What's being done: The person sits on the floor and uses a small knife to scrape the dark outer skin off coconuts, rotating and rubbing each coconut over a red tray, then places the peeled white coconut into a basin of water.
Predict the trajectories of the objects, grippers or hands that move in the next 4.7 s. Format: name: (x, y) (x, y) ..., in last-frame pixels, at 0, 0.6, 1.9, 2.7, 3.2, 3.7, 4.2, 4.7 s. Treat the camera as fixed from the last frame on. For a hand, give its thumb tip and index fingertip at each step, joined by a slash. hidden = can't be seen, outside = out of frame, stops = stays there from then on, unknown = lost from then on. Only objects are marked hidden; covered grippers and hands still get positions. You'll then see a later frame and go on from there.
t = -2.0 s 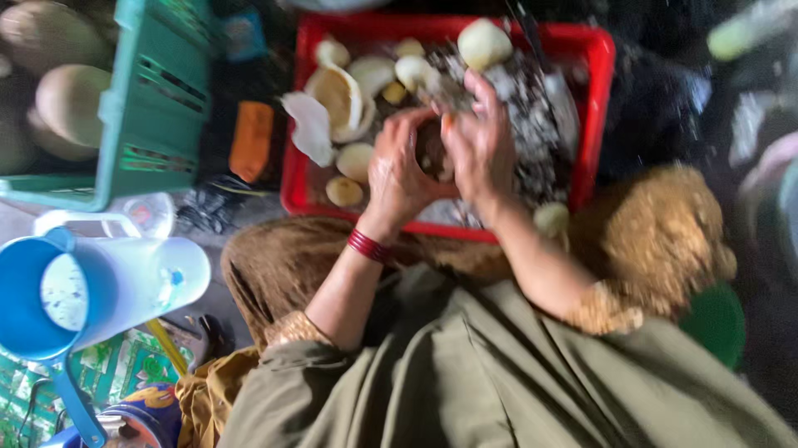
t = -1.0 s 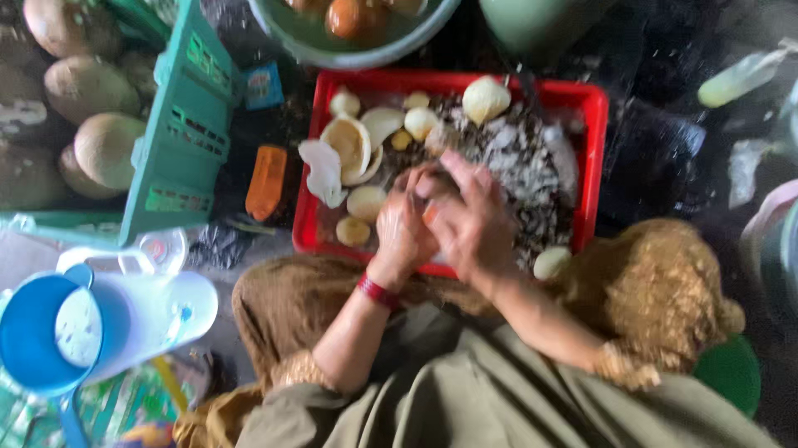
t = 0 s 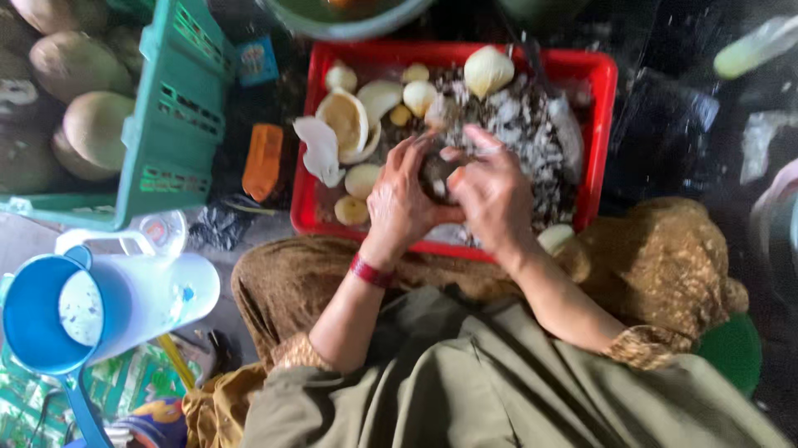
coconut with partly scraped brown skin: (439, 178) (444, 174) (445, 165) (446, 163) (456, 164) (465, 171) (461, 168) (450, 169)
small dark peeling knife: (454, 156) (459, 120) (437, 163) (446, 134) (470, 119) (470, 117) (470, 114) (438, 160)
left hand: (469, 210)/(434, 133) (464, 199)/(437, 137) (467, 182)/(446, 119) (475, 196)/(442, 126) (472, 203)/(452, 126) (469, 207)/(464, 134) (478, 203)/(454, 134) (482, 183)/(466, 125)
right hand: (461, 170)/(463, 160) (464, 143)/(453, 136) (454, 166)/(453, 151) (466, 158)/(462, 144) (467, 136)/(455, 140) (479, 132)/(466, 136) (479, 132)/(466, 125) (474, 158)/(474, 147)

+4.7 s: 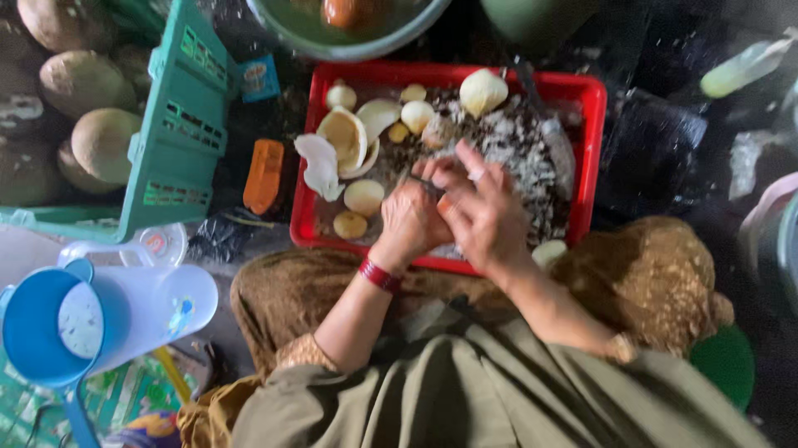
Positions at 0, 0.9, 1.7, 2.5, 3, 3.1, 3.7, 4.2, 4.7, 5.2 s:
coconut with partly scraped brown skin: (439, 197) (441, 195) (447, 192) (452, 193) (449, 187) (461, 191) (465, 193) (451, 193) (465, 200) (462, 190)
small dark peeling knife: (428, 185) (432, 178) (436, 179) (446, 160) (441, 157) (458, 133) (471, 136) (450, 162) (463, 145) (474, 136)
left hand: (471, 211)/(455, 154) (468, 204)/(454, 152) (479, 198)/(463, 145) (472, 220)/(450, 156) (479, 219)/(448, 158) (476, 223)/(458, 158) (488, 222)/(461, 168) (483, 217)/(451, 171) (478, 233)/(468, 162) (477, 225)/(452, 159)
right hand: (464, 185)/(464, 174) (458, 186)/(453, 172) (460, 177)/(458, 165) (461, 183)/(458, 173) (457, 167)/(455, 157) (457, 146)/(448, 152) (481, 162)/(473, 162) (472, 170)/(470, 160) (476, 156)/(467, 166) (471, 159)/(458, 160)

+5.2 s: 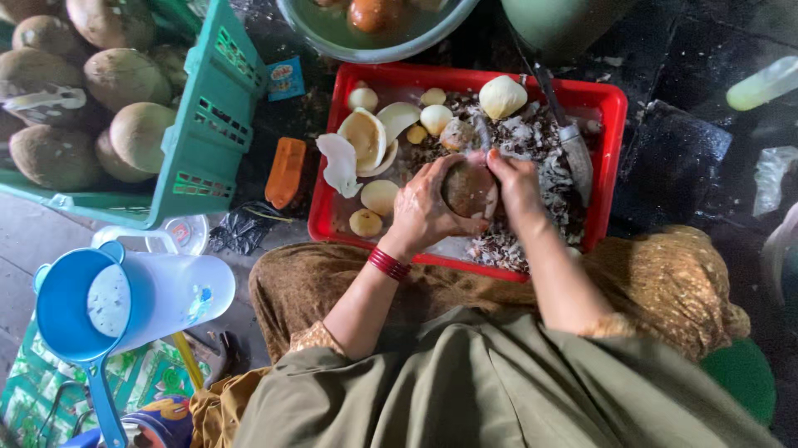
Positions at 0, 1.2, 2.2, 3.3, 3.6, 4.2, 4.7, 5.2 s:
coconut with partly scraped brown skin: (468, 190) (477, 203) (471, 203) (452, 209) (467, 207) (461, 213) (472, 205) (472, 210)
small dark peeling knife: (484, 137) (481, 150) (479, 146) (437, 194) (470, 161) (455, 190) (479, 141) (494, 152)
left hand: (481, 226)/(459, 158) (483, 228)/(479, 164) (478, 244)/(473, 175) (485, 226)/(482, 170) (478, 247)/(470, 167) (490, 229)/(481, 166) (479, 244)/(475, 172) (474, 253)/(473, 179)
right hand: (479, 160)/(467, 161) (487, 168)/(479, 182) (482, 159)/(474, 154) (465, 202)/(467, 182) (480, 171)/(473, 176) (476, 195)/(477, 173) (481, 164)/(462, 167) (496, 171)/(488, 171)

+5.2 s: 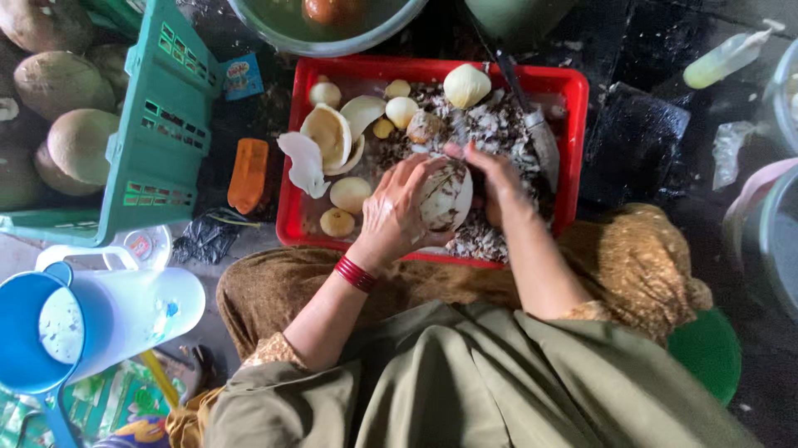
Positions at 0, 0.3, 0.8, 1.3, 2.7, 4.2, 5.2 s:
coconut with partly scraped brown skin: (441, 194) (436, 190) (437, 191) (440, 190) (435, 192) (436, 194) (425, 199)
small dark peeling knife: (461, 134) (438, 132) (462, 130) (453, 124) (432, 162) (480, 126) (405, 180)
left hand: (446, 238)/(440, 161) (455, 223)/(439, 154) (440, 228)/(447, 159) (455, 223)/(429, 152) (457, 211)/(441, 148) (415, 220)/(436, 169) (459, 208)/(446, 152)
right hand: (465, 154)/(457, 155) (448, 156)/(454, 130) (480, 144)/(457, 142) (457, 155)/(444, 156) (449, 163)/(446, 140) (491, 143)/(477, 137) (435, 186)/(432, 164)

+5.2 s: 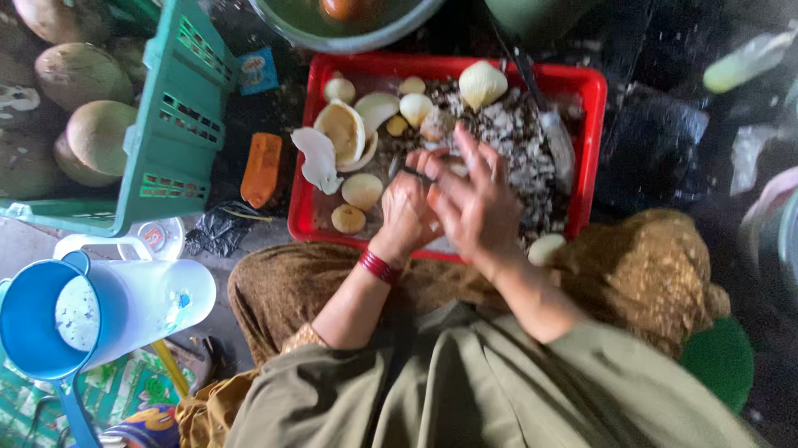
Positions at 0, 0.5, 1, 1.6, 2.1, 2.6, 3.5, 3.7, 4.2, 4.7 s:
small dark peeling knife: (416, 174) (446, 125) (457, 132) (437, 158) (420, 186) (448, 151) (449, 148) (449, 141) (452, 147) (455, 154)
left hand: (471, 204)/(460, 147) (465, 222)/(444, 150) (470, 212)/(447, 151) (460, 212)/(437, 157) (465, 197)/(447, 153) (469, 230)/(445, 160) (469, 208)/(445, 153) (466, 228)/(441, 169) (473, 225)/(447, 156) (468, 224)/(442, 153)
right hand: (447, 182)/(445, 159) (457, 154)/(448, 149) (466, 153)/(455, 149) (461, 166)/(461, 161) (456, 180)/(458, 166) (454, 173)/(449, 162) (458, 161)/(451, 144) (455, 161)/(449, 153) (455, 179)/(452, 165) (471, 185)/(471, 166)

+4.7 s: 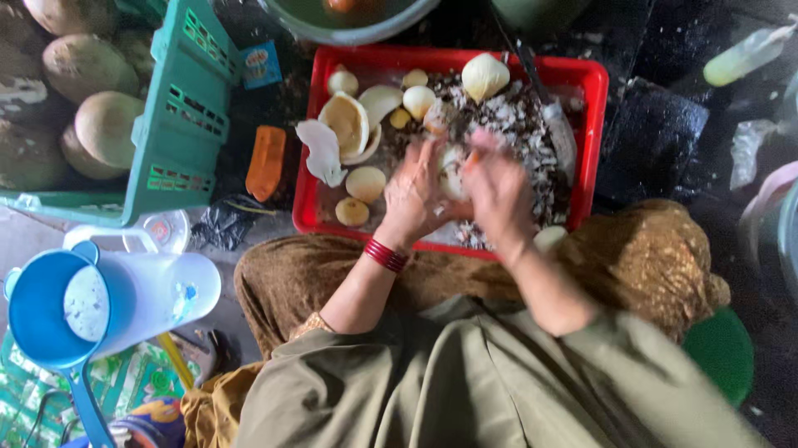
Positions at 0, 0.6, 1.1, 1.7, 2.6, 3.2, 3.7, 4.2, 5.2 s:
small dark peeling knife: (459, 139) (460, 124) (467, 130) (463, 124) (454, 114) (429, 158) (505, 109) (425, 154) (467, 139)
left hand: (473, 209)/(446, 138) (474, 215)/(450, 152) (473, 214)/(456, 145) (474, 206)/(448, 137) (472, 204)/(444, 139) (471, 183)/(450, 137) (477, 212)/(445, 144) (475, 197)/(453, 136) (474, 212)/(436, 128)
right hand: (475, 171)/(475, 153) (462, 134)/(451, 129) (484, 133)/(469, 138) (449, 145)/(447, 147) (462, 139)/(452, 139) (459, 160)/(461, 145) (500, 145)/(482, 141) (456, 156)/(456, 141) (483, 154)/(475, 161)

